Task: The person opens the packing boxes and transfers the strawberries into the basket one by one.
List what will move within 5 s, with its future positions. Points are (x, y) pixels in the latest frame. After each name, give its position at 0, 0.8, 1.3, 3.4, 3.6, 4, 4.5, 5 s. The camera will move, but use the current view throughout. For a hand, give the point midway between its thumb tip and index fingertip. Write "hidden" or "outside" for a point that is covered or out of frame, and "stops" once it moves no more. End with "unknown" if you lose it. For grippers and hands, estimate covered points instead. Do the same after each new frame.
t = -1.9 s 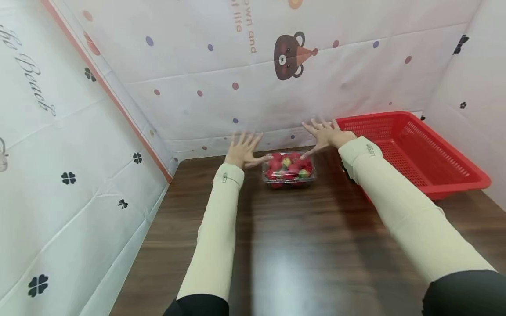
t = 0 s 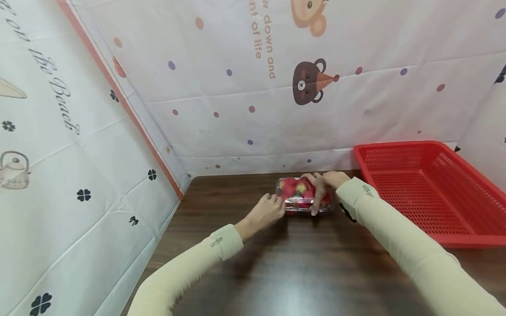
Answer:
left hand: (282, 207) (278, 214) (273, 210) (281, 204) (280, 204) (281, 204) (277, 199) (279, 187)

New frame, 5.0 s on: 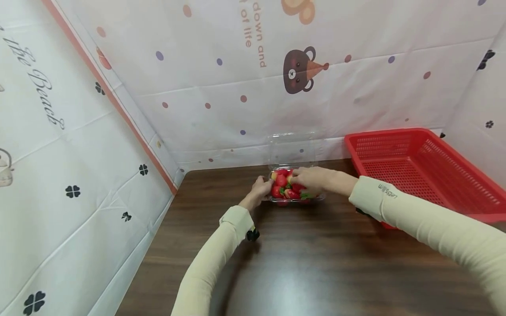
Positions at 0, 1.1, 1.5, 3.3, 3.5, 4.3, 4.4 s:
red strawberry: hidden (301, 177) (304, 159) hidden hidden (372, 177) (372, 177)
right hand: (299, 190) (302, 183) (305, 165) unknown

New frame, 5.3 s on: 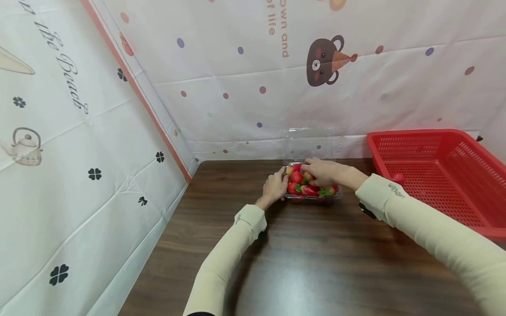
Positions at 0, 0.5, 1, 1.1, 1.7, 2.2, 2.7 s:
red strawberry with a yellowish top: (307, 176) (307, 176) (308, 176) (308, 176) (310, 177) (313, 169) (319, 135)
right hand: (308, 180) (308, 179) (308, 179) (307, 179) (311, 184) (313, 173) (320, 140)

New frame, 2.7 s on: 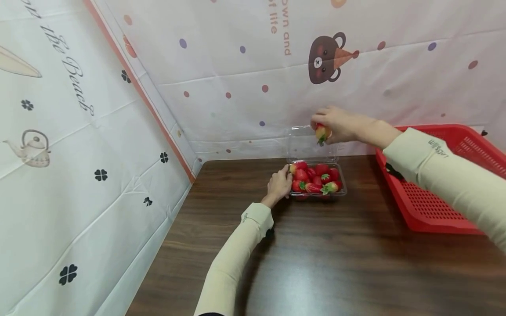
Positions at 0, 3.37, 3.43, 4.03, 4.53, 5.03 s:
red strawberry with a pale leafy top: (331, 187) (331, 187) (331, 187) (330, 187) (331, 186) (334, 166)
right hand: (323, 137) (335, 169) (332, 177) (336, 193) (339, 194) (336, 173)

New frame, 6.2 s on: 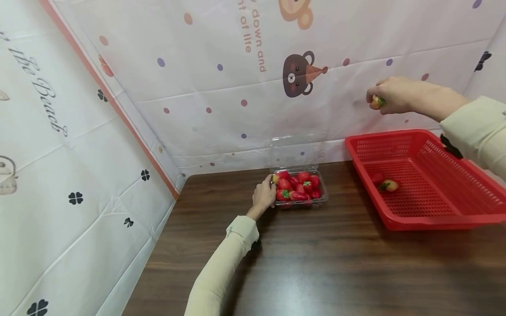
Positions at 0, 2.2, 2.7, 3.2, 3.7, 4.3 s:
red strawberry with a pale leafy top: (376, 102) (396, 196) stops
red strawberry with a small green cap: (308, 186) (308, 186) (308, 186) (304, 185) (304, 183) (313, 121)
right hand: (381, 109) (380, 153) (310, 177) (309, 191) (307, 190) (314, 125)

